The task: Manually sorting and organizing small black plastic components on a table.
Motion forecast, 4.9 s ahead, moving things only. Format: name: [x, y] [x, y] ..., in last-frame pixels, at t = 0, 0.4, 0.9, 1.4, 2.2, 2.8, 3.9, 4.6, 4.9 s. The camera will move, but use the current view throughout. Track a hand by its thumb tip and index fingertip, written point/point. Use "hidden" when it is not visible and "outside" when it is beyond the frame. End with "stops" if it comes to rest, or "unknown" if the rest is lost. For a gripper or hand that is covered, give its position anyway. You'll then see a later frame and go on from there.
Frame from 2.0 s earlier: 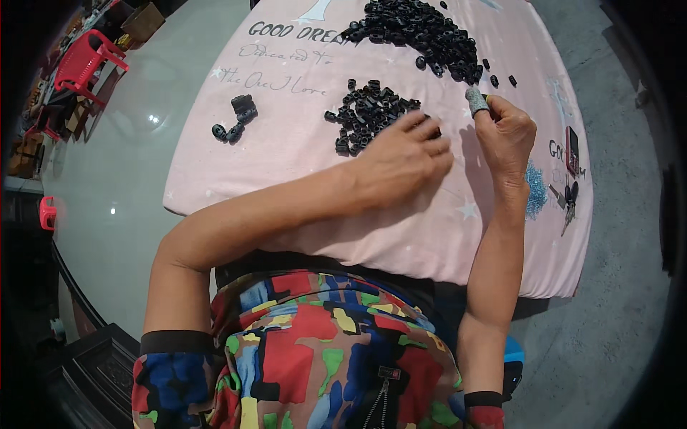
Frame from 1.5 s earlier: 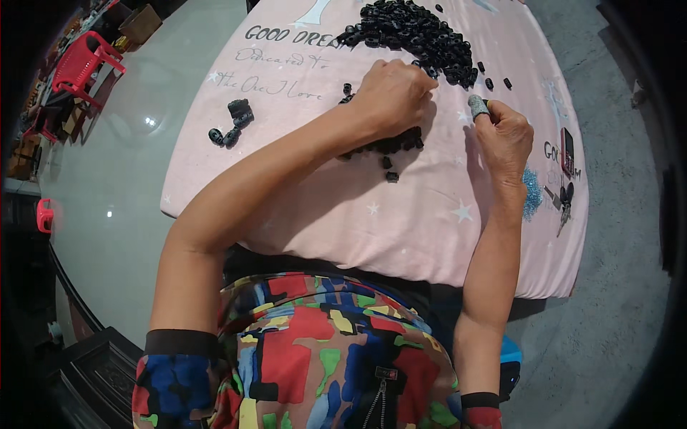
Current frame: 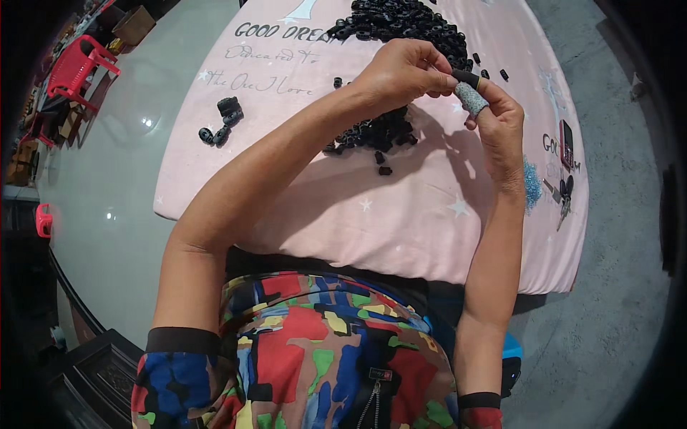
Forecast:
black oval plastic shell: hidden hidden hidden [414, 79] [407, 104] [363, 94] [372, 106] [387, 117] [389, 115]
left hand: [456, 82]/[451, 76] [428, 68]/[421, 68] [406, 57]/[406, 43] [409, 76]/[416, 78] [398, 98]/[411, 98] [357, 92]/[370, 91] [366, 105]/[379, 99] [380, 115]/[391, 111] [379, 114]/[389, 110]
right hand: [468, 97]/[455, 77] [458, 95]/[450, 82] [440, 99]/[434, 95] [450, 97]/[444, 84] [424, 106]/[418, 90] [447, 105]/[442, 89] [421, 122]/[412, 104] [423, 114]/[409, 92] [412, 120]/[392, 96]

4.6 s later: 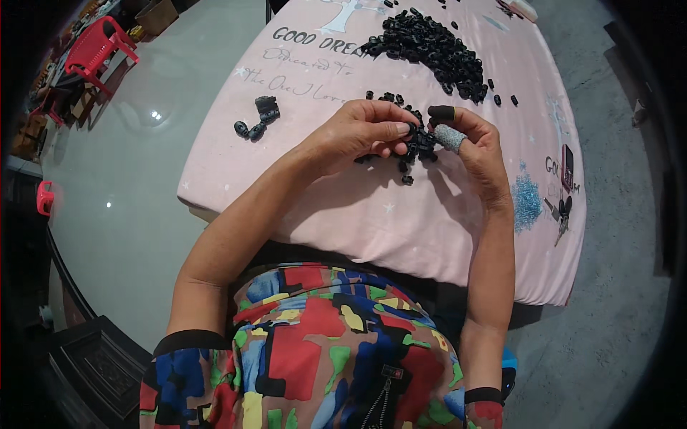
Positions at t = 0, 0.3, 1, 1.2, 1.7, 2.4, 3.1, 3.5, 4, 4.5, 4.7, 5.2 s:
small black plastic insert: [432, 124] [420, 126] [422, 124] [420, 126] [423, 124] [418, 127] [417, 132] [414, 135] [415, 133] [413, 135] hidden hidden
right hand: [442, 130]/[432, 110] [432, 135]/[417, 112] [432, 126]/[426, 114] [430, 128]/[421, 118] [435, 126]/[428, 117] [426, 128]/[421, 123] [426, 135]/[420, 128] [422, 138]/[417, 134] [424, 138]/[420, 132] [422, 139]/[416, 136] [421, 141]/[414, 139] [421, 136]/[411, 127]

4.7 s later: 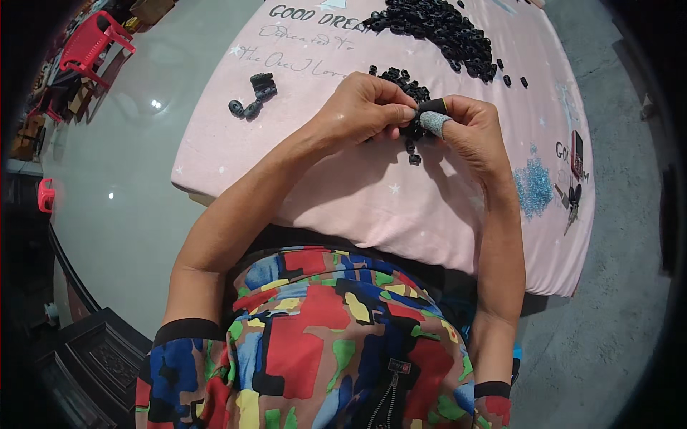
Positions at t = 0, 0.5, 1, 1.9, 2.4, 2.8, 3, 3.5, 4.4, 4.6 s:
black oval plastic shell: [418, 114] [416, 106] [414, 97] [421, 97] [420, 99] [422, 98] [420, 93] [327, 57] [246, 90] [246, 90]
pile of small black plastic parts: [410, 129] [410, 129] [410, 129] [410, 129] [410, 129] [410, 129] [410, 129] [410, 129] [420, 108] [424, 119]
left hand: [415, 115]/[416, 113] [415, 105]/[415, 106] [411, 96]/[413, 96] [420, 98]/[423, 108] unknown
right hand: [430, 118]/[423, 115] [430, 113]/[419, 103] [422, 120]/[424, 108] [432, 112]/[438, 95] [425, 114]/[435, 103] [424, 115]/[434, 104] [428, 112]/[437, 96] [431, 123]/[431, 109] [497, 109]/[498, 110] [505, 108]/[504, 106]

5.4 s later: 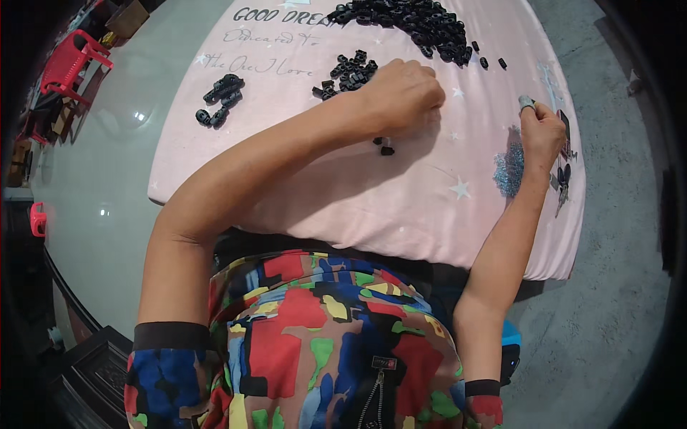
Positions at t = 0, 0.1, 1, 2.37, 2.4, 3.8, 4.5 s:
pile of small black plastic parts: [360, 80] [388, 120] stops
left hand: [430, 111]/[435, 103] [424, 101]/[426, 93] [395, 98]/[400, 89] [391, 82]/[399, 75] [391, 71]/[397, 65] [412, 79]/[414, 87] [404, 91]/[413, 95]
right hand: [526, 101]/[529, 111] [526, 105]/[529, 112] [511, 124]/[511, 118] [451, 103]/[445, 92] [449, 102]/[443, 91] [456, 82]/[453, 67] [427, 86]/[424, 69]

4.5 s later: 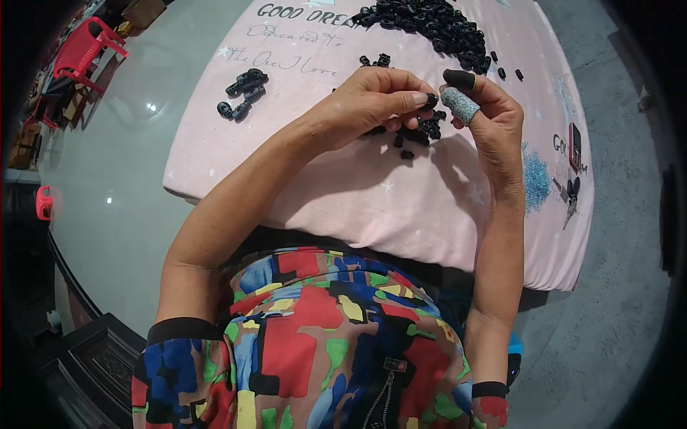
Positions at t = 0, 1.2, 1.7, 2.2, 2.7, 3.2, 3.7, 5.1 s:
small black plastic insert: hidden [436, 114] [443, 97] [435, 102] [429, 107] [427, 106] [423, 108] hidden
left hand: [428, 98]/[435, 101] [418, 94]/[427, 95] [423, 106]/[429, 103] [422, 103]/[425, 103] [422, 107]/[425, 106] [419, 108]/[420, 108] [417, 111]/[420, 109] [413, 104]/[416, 101]
right hand: [449, 94]/[447, 77] [455, 122]/[448, 108] [451, 106]/[445, 93] [446, 107]/[439, 90] [442, 113]/[432, 97] [443, 114]/[428, 99] [437, 115]/[425, 103] [441, 113]/[429, 98]

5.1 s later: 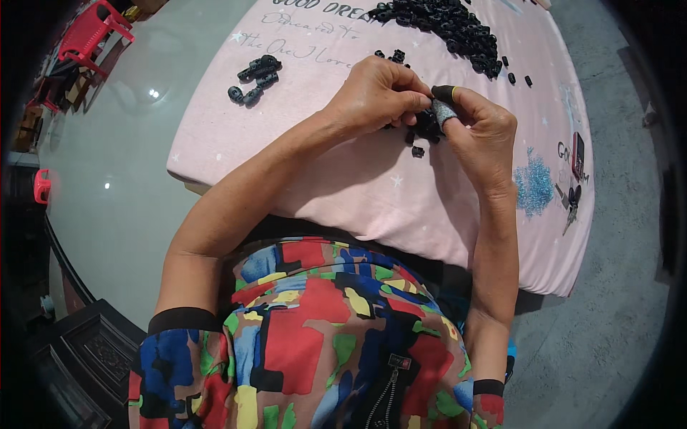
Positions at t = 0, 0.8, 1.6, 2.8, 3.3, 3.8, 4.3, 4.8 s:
black oval plastic shell: hidden [434, 87] [434, 78] [442, 98] [440, 100] [313, 58] [297, 70] [284, 81]
pile of small black plastic parts: [423, 124] [423, 124] [423, 124] [423, 124] [423, 124] [423, 124] [423, 124] [431, 94]
left hand: [426, 101]/[428, 98] [429, 88]/[429, 89] [431, 74]/[430, 84] [435, 99]/[442, 117] [433, 99]/[437, 120] [304, 65]/[305, 56] [337, 92]/[336, 60] [447, 137]/[441, 73]
right hand: [453, 112]/[443, 96] [441, 112]/[435, 70] [422, 99]/[441, 70] [447, 112]/[455, 89] [440, 117]/[444, 95] [406, 123]/[415, 103] [449, 112]/[448, 101] [462, 108]/[463, 99]

